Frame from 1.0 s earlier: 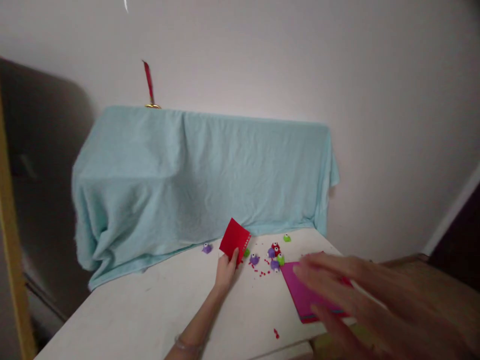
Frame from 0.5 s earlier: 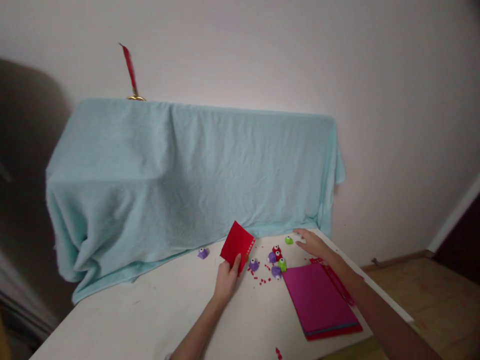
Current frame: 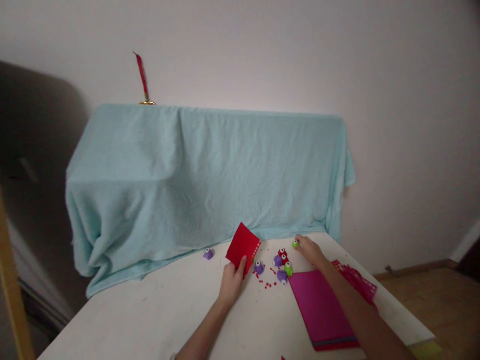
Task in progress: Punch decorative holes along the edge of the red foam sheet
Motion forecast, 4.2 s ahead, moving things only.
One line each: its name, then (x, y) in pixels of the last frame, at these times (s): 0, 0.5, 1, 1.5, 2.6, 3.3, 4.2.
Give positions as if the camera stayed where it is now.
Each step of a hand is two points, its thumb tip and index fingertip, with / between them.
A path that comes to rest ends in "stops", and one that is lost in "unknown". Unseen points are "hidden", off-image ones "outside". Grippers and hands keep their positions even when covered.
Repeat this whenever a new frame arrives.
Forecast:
green craft punch: (296, 244) (268, 242) (257, 259) (257, 263) stops
left hand: (246, 257)/(246, 273) (241, 256)/(244, 271) (245, 257)/(248, 268) (248, 258)/(248, 259) (247, 259)/(251, 271) (243, 258)/(247, 269) (246, 257)/(249, 267)
right hand: (299, 246)/(296, 242) (264, 248)/(268, 237) (255, 265)/(258, 254) (260, 258)/(257, 258) (257, 261)/(254, 260) (252, 272)/(252, 264) (252, 270)/(253, 264)

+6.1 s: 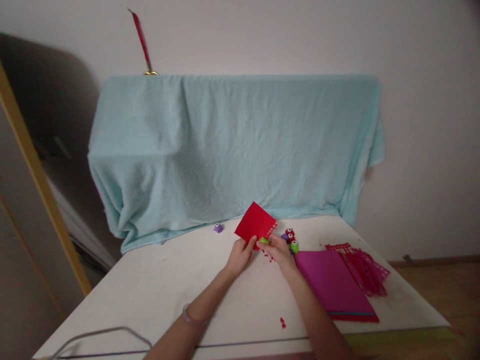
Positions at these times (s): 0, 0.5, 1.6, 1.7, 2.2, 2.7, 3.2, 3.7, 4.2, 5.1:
red foam sheet: (256, 223) (252, 223) (240, 219) (240, 219) (241, 219) (242, 220) stops
green craft punch: (263, 241) (262, 240) (261, 238) (261, 238) (261, 237) (264, 240) (269, 238) (272, 239) (273, 239) (266, 235)
left hand: (256, 238)/(256, 250) (252, 236)/(252, 250) (244, 230)/(245, 245) (244, 230)/(246, 245) stops
right hand: (259, 243)/(259, 239) (258, 242)/(259, 241) (260, 240)/(259, 240) (260, 239)/(259, 240) (260, 238)/(259, 240) (267, 232)/(262, 241) (274, 229)/(267, 238) (276, 227)/(266, 237) (276, 228)/(269, 238) (269, 232)/(268, 235)

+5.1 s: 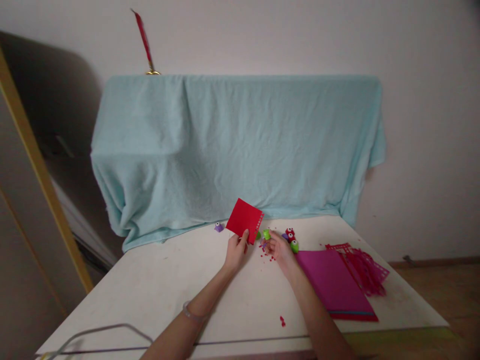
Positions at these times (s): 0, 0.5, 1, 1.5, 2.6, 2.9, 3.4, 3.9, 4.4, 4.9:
green craft punch: (266, 235) (267, 235) (266, 237) (262, 240) (258, 247) stops
right hand: (269, 231)/(268, 235) (269, 231)/(270, 236) (267, 232)/(269, 237) (258, 242)/(263, 240) (256, 250)/(258, 246) stops

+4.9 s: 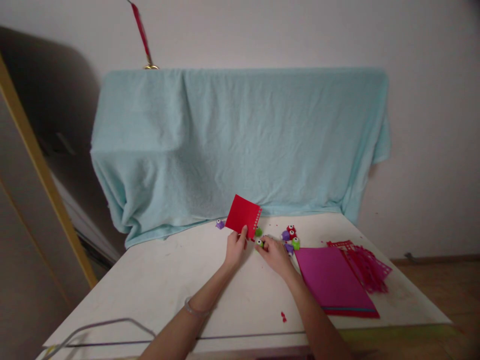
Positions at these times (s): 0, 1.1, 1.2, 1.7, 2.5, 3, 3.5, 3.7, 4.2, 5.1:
purple craft punch: (286, 235) (286, 235) (286, 235) (286, 235) (286, 235) (286, 235) (286, 235) (286, 235) (285, 234) (267, 228)
right hand: (258, 246)/(260, 244) (272, 232)/(271, 228) (270, 234)/(269, 230) (257, 246)/(260, 241) (262, 240)/(261, 236) (257, 245)/(257, 235) (295, 243)/(294, 240) (291, 241)/(288, 237) (287, 237)/(284, 234) (262, 230)/(263, 221)

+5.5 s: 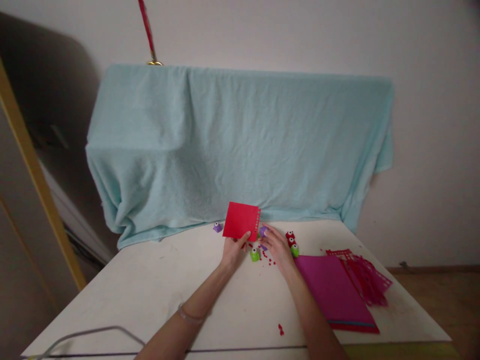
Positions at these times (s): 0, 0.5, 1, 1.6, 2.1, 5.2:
left hand: (250, 232)/(246, 243) (250, 235)/(249, 239) (251, 236)/(249, 232) (250, 235)/(248, 228) (250, 235)/(248, 227) unknown
right hand: (266, 232)/(264, 225) (267, 231)/(266, 238) (263, 233)/(261, 237) (263, 233)/(260, 236) (264, 232)/(261, 235) (255, 242)/(256, 234)

